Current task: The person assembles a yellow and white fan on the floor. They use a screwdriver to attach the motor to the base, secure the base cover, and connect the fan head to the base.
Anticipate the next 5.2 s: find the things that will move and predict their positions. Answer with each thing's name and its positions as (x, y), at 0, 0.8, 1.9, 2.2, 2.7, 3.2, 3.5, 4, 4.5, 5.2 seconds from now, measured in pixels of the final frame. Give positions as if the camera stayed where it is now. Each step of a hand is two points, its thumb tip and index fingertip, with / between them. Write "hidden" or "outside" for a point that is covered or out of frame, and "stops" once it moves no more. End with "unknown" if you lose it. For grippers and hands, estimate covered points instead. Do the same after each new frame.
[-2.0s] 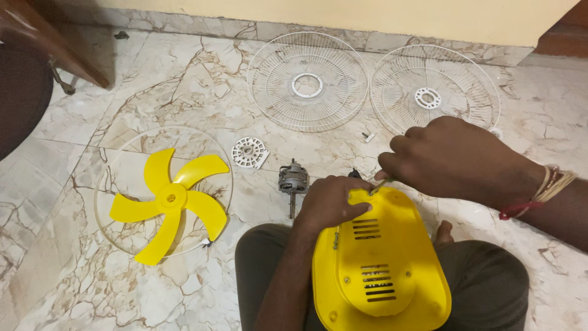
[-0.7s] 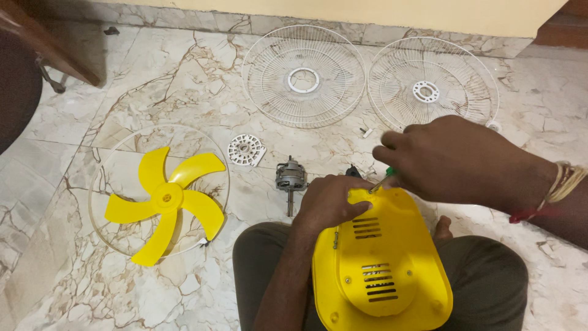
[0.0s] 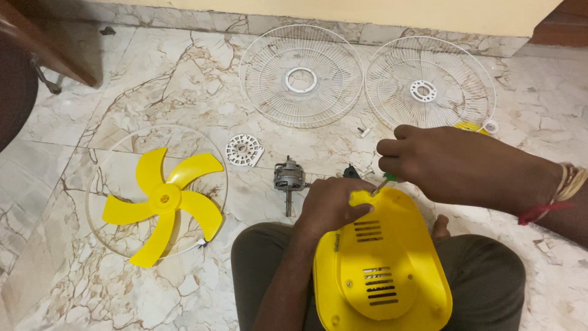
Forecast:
yellow plastic fan base: (383, 262) (389, 268) (387, 265) (385, 264) (386, 264) (388, 261) (390, 266) stops
green-handled screwdriver: (390, 177) (392, 195) (383, 192) (379, 192) (382, 191) (378, 187) (387, 194) (403, 195) (403, 199) (395, 198)
left hand: (372, 211)/(374, 192) (381, 218)/(386, 198) (374, 214)/(376, 196) (372, 212)/(374, 194) (373, 212)/(377, 180) (374, 208)/(378, 186) (379, 214)/(381, 194) (387, 220)/(391, 197) (387, 219)/(391, 198) (368, 207)/(369, 202)
right hand: (413, 179)/(398, 172) (394, 195)/(415, 183) (394, 188)/(401, 181) (404, 190)/(413, 186) (405, 187)/(399, 180) (410, 197)/(411, 188) (403, 195)/(380, 188) (418, 197)/(408, 181) (412, 202)/(415, 188) (423, 216)/(431, 205)

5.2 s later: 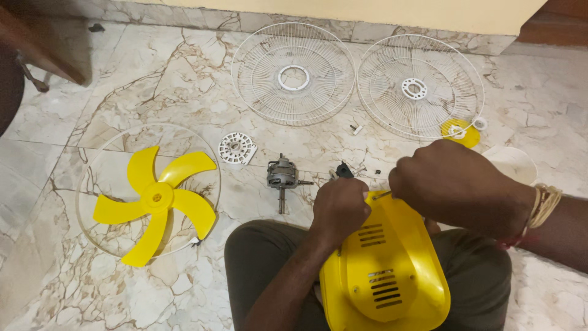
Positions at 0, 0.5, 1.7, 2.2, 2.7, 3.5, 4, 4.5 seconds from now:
yellow plastic fan base: (384, 263) (382, 263) (385, 263) (388, 264) (388, 256) (385, 257) (390, 253) (391, 252)
green-handled screwdriver: (390, 192) (389, 193) (389, 193) (398, 194) (414, 180) (331, 260) (332, 268) (351, 248)
left hand: (363, 203)/(363, 198) (361, 197)/(363, 198) (363, 195)/(367, 194) (369, 199)/(377, 195) (362, 188)/(368, 183) (346, 192)/(360, 185) stops
right hand: (416, 209)/(424, 198) (421, 216)/(423, 200) (412, 194)/(413, 189) (429, 198)/(421, 191) (419, 185)/(439, 176) (342, 257)/(348, 252) (352, 261)/(350, 256) (358, 254)/(349, 241)

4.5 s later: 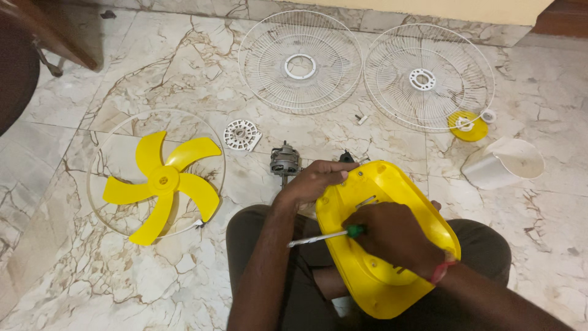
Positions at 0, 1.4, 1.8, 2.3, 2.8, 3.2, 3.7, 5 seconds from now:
yellow plastic fan base: (386, 237) (365, 240) (377, 244) (373, 245) (377, 230) (380, 231) (379, 228) (383, 235)
green-handled screwdriver: (345, 232) (400, 239) (420, 223) (461, 201) (501, 226) (473, 221) (465, 223) (473, 227)
left hand: (346, 174)/(359, 168) (334, 175)/(343, 168) (340, 180)/(347, 163) (404, 270)/(415, 244) (408, 236)/(413, 229) (410, 238)/(414, 227) (408, 232)/(417, 225) (415, 245)/(419, 234)
right hand: (352, 237)/(344, 225) (420, 243)/(411, 232) (436, 239)/(438, 208) (473, 218)/(484, 211) (523, 220)/(532, 202) (481, 215)/(487, 208) (465, 228)/(498, 199) (461, 223)/(503, 208)

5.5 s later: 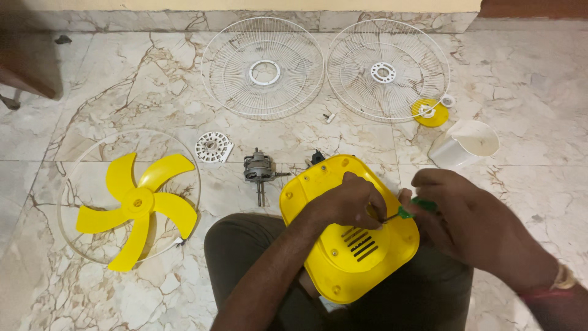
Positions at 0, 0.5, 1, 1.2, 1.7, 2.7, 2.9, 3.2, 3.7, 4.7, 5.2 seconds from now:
yellow plastic fan base: (349, 228) (346, 225) (349, 220) (346, 217) (352, 218) (347, 216) (350, 216) (352, 216) (349, 215) (331, 207) (320, 230)
green-handled screwdriver: (407, 211) (400, 212) (381, 208) (392, 206) (397, 202) (392, 201) (398, 199) (402, 199) (401, 196) (388, 217) (373, 188)
left hand: (376, 231)/(381, 221) (373, 226)/(377, 218) (372, 218)/(381, 213) (369, 214)/(379, 208) (373, 216)/(384, 211) (369, 209)/(380, 205) (371, 210)/(382, 206) (371, 210)/(385, 207) (371, 212)/(379, 205) (362, 200)/(372, 199) (310, 195)/(304, 196)
right hand: (411, 213)/(415, 190) (432, 229)/(436, 217) (431, 218)/(409, 207) (409, 227)/(399, 195) (420, 208)/(398, 191) (413, 205)/(424, 190) (420, 207)/(401, 193) (420, 206)/(408, 198) (411, 202)/(404, 197) (404, 213)/(413, 208) (357, 214)/(365, 199)

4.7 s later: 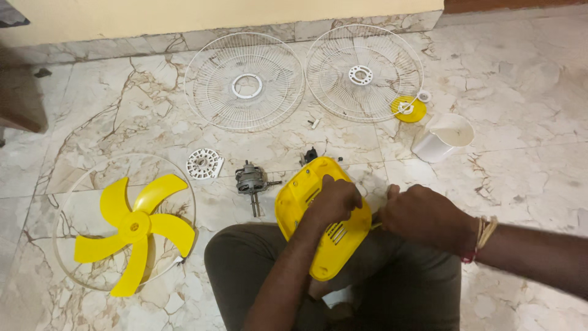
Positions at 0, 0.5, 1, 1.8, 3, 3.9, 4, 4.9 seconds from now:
yellow plastic fan base: (323, 218) (314, 242) (329, 227) (335, 220) (337, 221) (337, 223) (337, 225) (336, 218)
green-handled screwdriver: (379, 224) (363, 196) (370, 152) (361, 286) (355, 247) (354, 242) (356, 243) (372, 221)
left hand: (354, 209)/(363, 207) (301, 209)/(296, 210) (287, 185)/(292, 196) (283, 193)/(294, 198) (283, 197)/(293, 197) (284, 198)/(281, 181) (292, 203)/(284, 178) (350, 253)/(354, 242)
right hand: (394, 220)/(402, 214) (350, 223)/(356, 207) (358, 180)/(375, 176) (373, 270)/(358, 263) (370, 252)/(355, 236) (364, 251)/(357, 240) (363, 249)/(357, 241) (366, 241)/(368, 222)

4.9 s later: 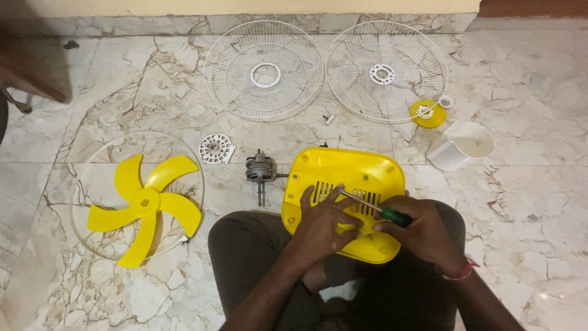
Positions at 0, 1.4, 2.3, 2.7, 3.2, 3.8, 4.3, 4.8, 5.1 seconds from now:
green-handled screwdriver: (380, 210) (396, 220) (372, 211) (365, 208) (361, 211) (364, 210) (372, 199) (373, 200) (378, 200)
left hand: (355, 240)/(360, 229) (355, 230)/(358, 222) (355, 226)/(357, 218) (356, 231)/(355, 216) (357, 229)/(355, 216) (359, 229)/(358, 215) (360, 231)/(358, 218) (362, 230)/(361, 217) (362, 228)/(361, 215)
right hand: (373, 229)/(376, 211) (423, 242)/(402, 219) (400, 219)/(384, 207) (392, 214)/(373, 200) (385, 210)/(377, 195) (388, 212)/(380, 196) (379, 213)/(368, 187) (384, 213)/(365, 188) (382, 217)/(384, 192)

